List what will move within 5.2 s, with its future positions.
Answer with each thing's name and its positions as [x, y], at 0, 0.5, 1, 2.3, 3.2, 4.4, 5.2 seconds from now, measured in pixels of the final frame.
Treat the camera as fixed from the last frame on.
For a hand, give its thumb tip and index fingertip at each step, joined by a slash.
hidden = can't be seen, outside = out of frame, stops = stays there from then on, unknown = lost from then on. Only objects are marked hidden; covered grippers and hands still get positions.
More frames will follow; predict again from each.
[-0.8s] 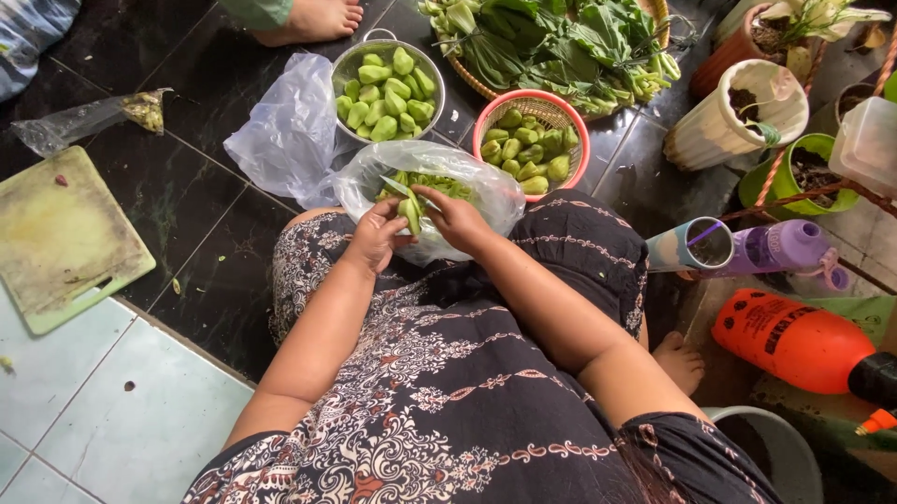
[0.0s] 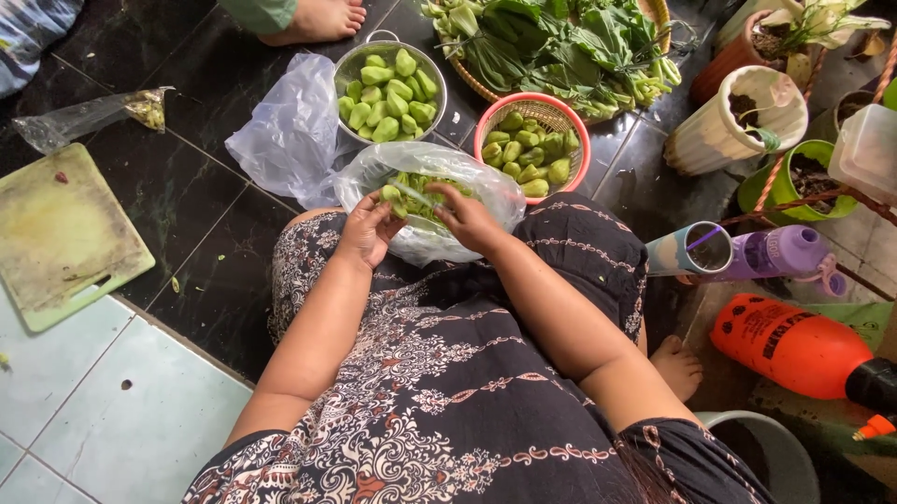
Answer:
small green chayote: [394, 199] [395, 202] [397, 202] [396, 205] [401, 207] [404, 214] [398, 208]
small green-handled knife: [413, 195] [403, 222] [405, 219] [396, 207] [395, 205] [405, 204] [416, 199]
left hand: [390, 201]/[387, 189] [387, 200]/[390, 187] [391, 204]/[393, 194] [389, 208]/[391, 190] [401, 221]/[399, 190] [403, 226]/[401, 190] [401, 216]/[404, 192]
right hand: [435, 212]/[424, 184] [424, 233]/[406, 205] [426, 229]/[405, 202] [418, 223]/[404, 196] [422, 222]/[407, 195] [426, 221]/[410, 196] [452, 201]/[434, 175]

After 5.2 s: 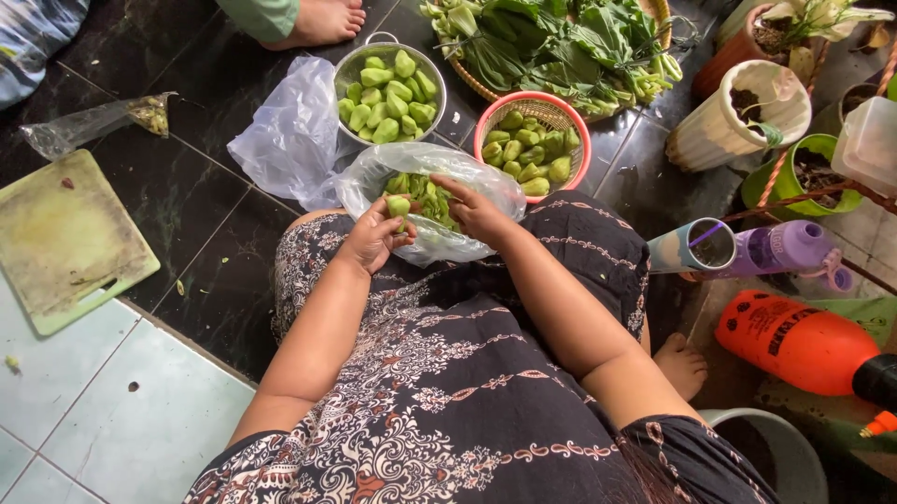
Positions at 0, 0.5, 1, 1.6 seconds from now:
right hand: [452, 202]/[433, 176] [436, 211]/[424, 182] [431, 225]/[411, 196] [428, 213]/[412, 189]

